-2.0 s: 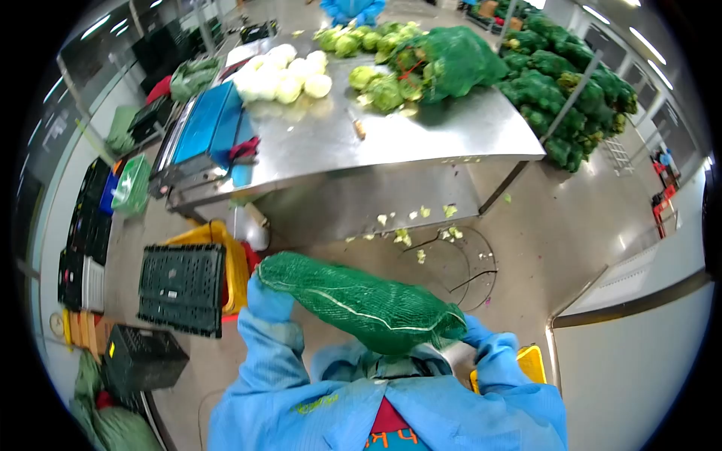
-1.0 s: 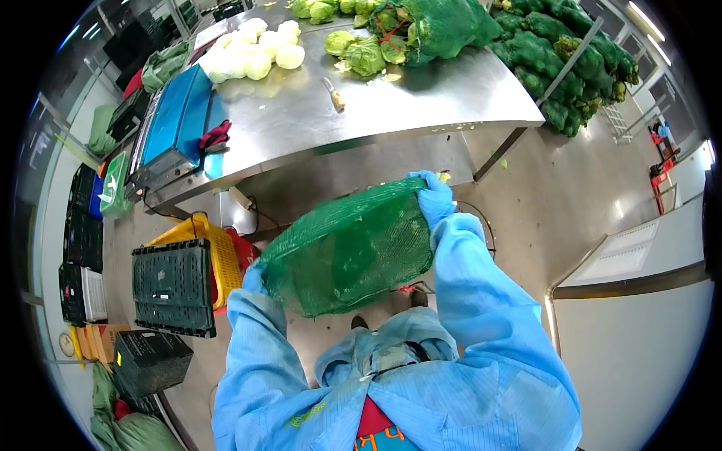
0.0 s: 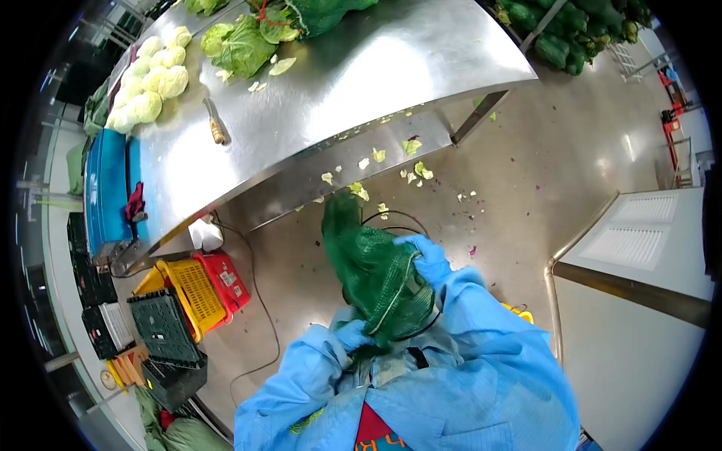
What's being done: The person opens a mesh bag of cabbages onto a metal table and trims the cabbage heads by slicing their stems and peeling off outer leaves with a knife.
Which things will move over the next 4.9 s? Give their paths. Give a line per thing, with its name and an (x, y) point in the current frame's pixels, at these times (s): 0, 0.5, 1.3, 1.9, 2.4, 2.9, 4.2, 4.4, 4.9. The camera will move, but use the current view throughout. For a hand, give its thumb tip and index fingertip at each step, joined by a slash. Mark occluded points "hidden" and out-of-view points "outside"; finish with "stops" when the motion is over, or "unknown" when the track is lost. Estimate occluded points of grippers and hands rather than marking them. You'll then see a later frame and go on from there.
empty green mesh bag: (378, 276) (388, 293) (394, 262) (385, 278) (407, 279) (405, 188) stops
black-handled knife: (138, 218) (138, 218) (138, 218) (138, 218) (138, 218) (138, 218) hidden hidden (144, 165)
left hand: (373, 346)/(384, 333) (356, 301)/(357, 292) (357, 284)/(354, 284) (350, 315)/(360, 314) (357, 287)/(358, 291) (374, 346)/(376, 344) (155, 224)/(162, 234) (146, 210)/(157, 220) (154, 194)/(160, 204)
right hand: (410, 251)/(400, 242) (431, 255)/(429, 249) (434, 245)/(434, 245) (458, 281)/(449, 277) (446, 265)/(448, 259) (435, 232)/(425, 237) (388, 195)/(402, 188) (313, 170)/(320, 156) (160, 168)/(165, 168)

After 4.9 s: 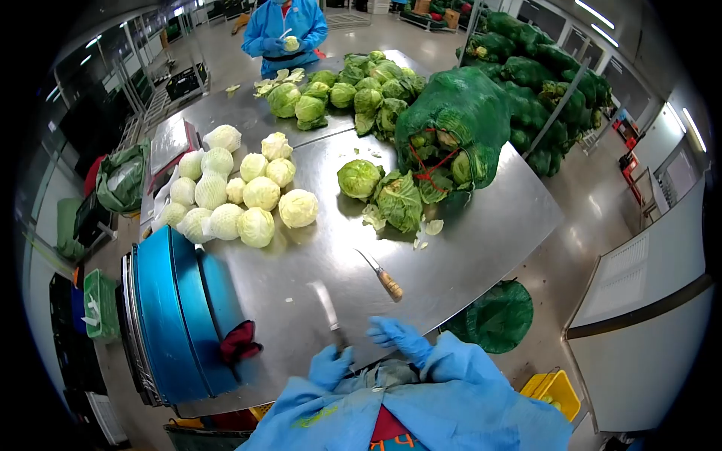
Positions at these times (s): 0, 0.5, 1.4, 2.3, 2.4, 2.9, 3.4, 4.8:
black-handled knife: (332, 318) (425, 229) (423, 194) (430, 186) (426, 181) hidden hidden hidden
red string: (426, 171) (426, 171) (426, 171) (429, 160) (428, 162) (405, 159) (378, 267) hidden
left hand: (350, 350)/(344, 358) (391, 242)/(358, 216) (356, 154)/(355, 145) (435, 158)/(433, 169) (435, 161)/(432, 171) (417, 165)/(416, 176) (367, 288)/(367, 301) (425, 313)/(427, 312)
right hand: (383, 325)/(373, 323) (416, 250)/(423, 238) (419, 204)/(415, 203) (425, 200)/(427, 200) (423, 198)/(424, 199) (454, 196)/(456, 186) (481, 242)/(480, 235) (486, 275)/(490, 267)

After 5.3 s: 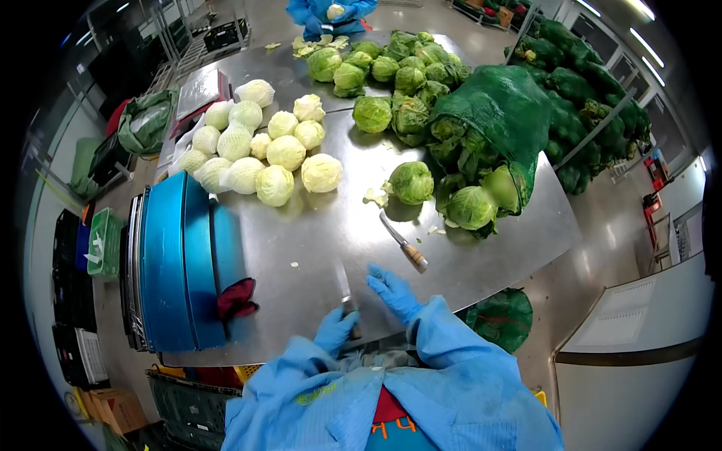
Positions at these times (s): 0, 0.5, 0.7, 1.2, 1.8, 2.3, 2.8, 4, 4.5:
black-handled knife: (346, 299) (256, 327) (253, 312) (264, 315) stops
curved knife with wooden handle: (405, 245) (407, 255) (435, 260) (494, 210) (464, 245) (485, 236) (446, 267) (455, 258) (441, 250)
pale green cabbage head: (472, 207) (472, 207) (472, 207) (472, 203) (438, 253) (431, 247) (414, 239) (437, 255) (439, 259)
green outer cabbage leaf: hidden hidden hidden hidden hidden (490, 229) (532, 226) stops
dark green cabbage leaves: hidden hidden hidden hidden hidden (463, 264) (452, 268) (502, 277) (502, 277)
left hand: (356, 315)/(355, 310) (268, 329)/(273, 332) (239, 307)/(236, 310) (482, 225)/(479, 186) (448, 245)/(437, 222) (446, 252)/(435, 222) (437, 232)/(417, 212) (459, 262)/(433, 230) (456, 268)/(440, 234)
right hand: (369, 282)/(372, 269) (407, 263)/(412, 255) (432, 262)/(439, 259) (487, 214)/(495, 205) (459, 250)/(461, 238) (480, 244)/(481, 239) (438, 262)/(432, 259) (464, 270)/(467, 267) (451, 257)/(451, 255)

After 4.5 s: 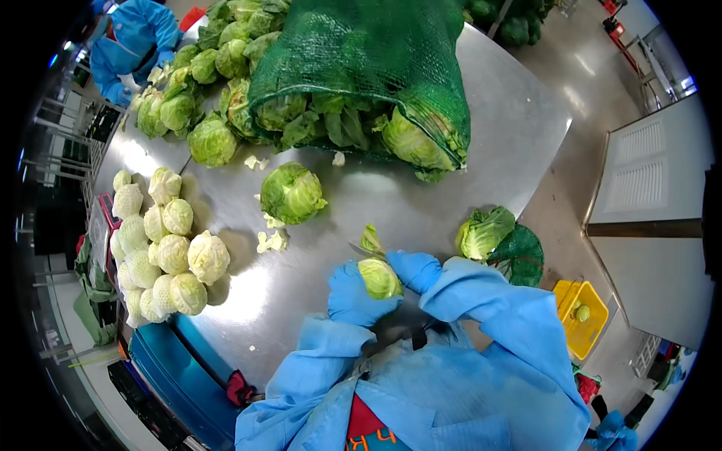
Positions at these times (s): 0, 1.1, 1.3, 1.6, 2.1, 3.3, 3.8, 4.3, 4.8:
curved knife with wooden handle: (378, 257) (380, 251) (381, 250) (369, 267) (349, 296) (372, 288) (443, 274) (502, 259) (368, 267)
pale green cabbage head: (376, 281) (361, 294) (367, 305) (314, 305) (287, 290) (361, 282) (364, 293) (343, 286) (356, 268)
light green cabbage leaf: hidden hidden (376, 271) (441, 255) (459, 261) hidden hidden hidden hidden
light green cabbage leaf: hidden hidden hidden hidden hidden hidden (384, 260) (487, 256) hidden
left hand: (395, 299)/(354, 261) (387, 311)/(335, 281) (388, 323)/(341, 288) (315, 319)/(282, 298) (256, 295)/(254, 279) (384, 302)/(345, 268) (385, 316)/(344, 273) (354, 321)/(322, 267) (378, 292)/(334, 248)
right hand: (392, 263)/(393, 258) (379, 288)/(381, 268) (389, 265)/(397, 256) (460, 254)/(473, 238) (335, 297)/(328, 283) (378, 298)/(384, 263) (400, 257)/(402, 242) (485, 267)/(502, 243) (371, 279)/(377, 245)

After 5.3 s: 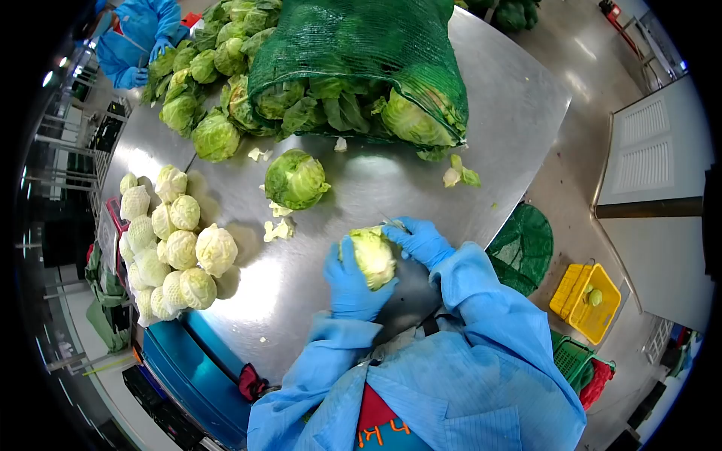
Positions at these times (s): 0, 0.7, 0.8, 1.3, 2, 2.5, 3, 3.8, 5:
curved knife with wooden handle: (395, 225) (395, 231) (374, 240) (363, 247) (347, 257) (358, 236) (359, 244) (343, 246) (521, 218)
pale green cabbage head: (370, 258) (365, 279) (369, 283) (339, 282) (338, 257) (356, 254) (343, 266) (343, 259) (372, 266)
light green cabbage leaf: hidden hidden hidden (431, 241) (447, 237) (447, 237) (447, 237) (447, 237) (501, 241)
left hand: (393, 282)/(347, 240) (383, 299)/(354, 263) (388, 306)/(361, 265) (340, 299)/(308, 265) (357, 274)/(317, 242) (380, 267)/(333, 235) (368, 283)/(314, 251) (371, 273)/(317, 245) (384, 294)/(349, 249)
right hand: (389, 227)/(388, 227) (386, 264)/(394, 234) (370, 268)/(375, 239) (449, 223)/(455, 219) (356, 267)/(362, 232) (364, 250)/(369, 228) (366, 256)/(370, 228) (350, 248)/(354, 230) (503, 227)/(529, 206)

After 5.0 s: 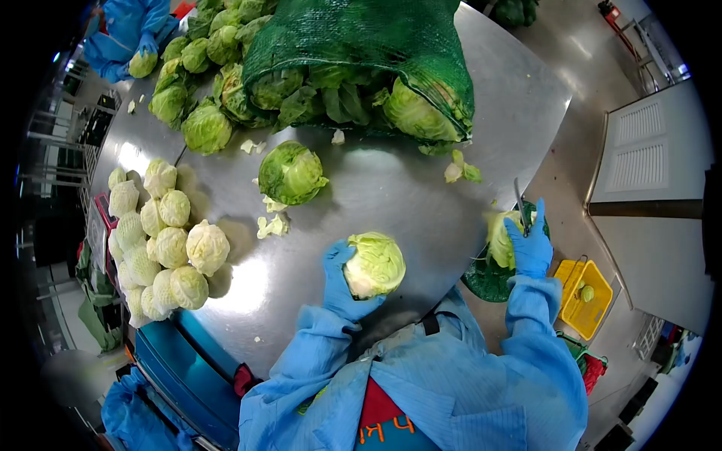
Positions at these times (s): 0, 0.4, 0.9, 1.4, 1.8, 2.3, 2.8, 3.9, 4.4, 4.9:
curved knife with wooden handle: (523, 216) (370, 251) (502, 218) (405, 256) (386, 243) (453, 263) (392, 273) (407, 234) (393, 240) hidden
pale green cabbage head: (373, 265) (382, 286) (358, 289) (381, 270) (387, 269) (379, 268) (378, 269) (378, 266) (376, 272) (357, 290)
left hand: (386, 293)/(349, 247) (400, 310)/(370, 260) (355, 293)/(338, 266) (395, 286)/(357, 249) (405, 291)/(365, 242) (394, 292)/(357, 245) (395, 293)/(349, 248) (398, 284)/(352, 249) (385, 296)/(368, 245) (361, 318)/(345, 266)
right hand: (505, 225)/(531, 204) (374, 282)/(378, 253) (497, 228)/(508, 211) (411, 269)/(415, 280) (388, 272)/(387, 240) (432, 283)/(430, 287) (401, 284)/(411, 287) (397, 256)/(407, 232) (388, 261)/(386, 241) (435, 221)/(454, 185)

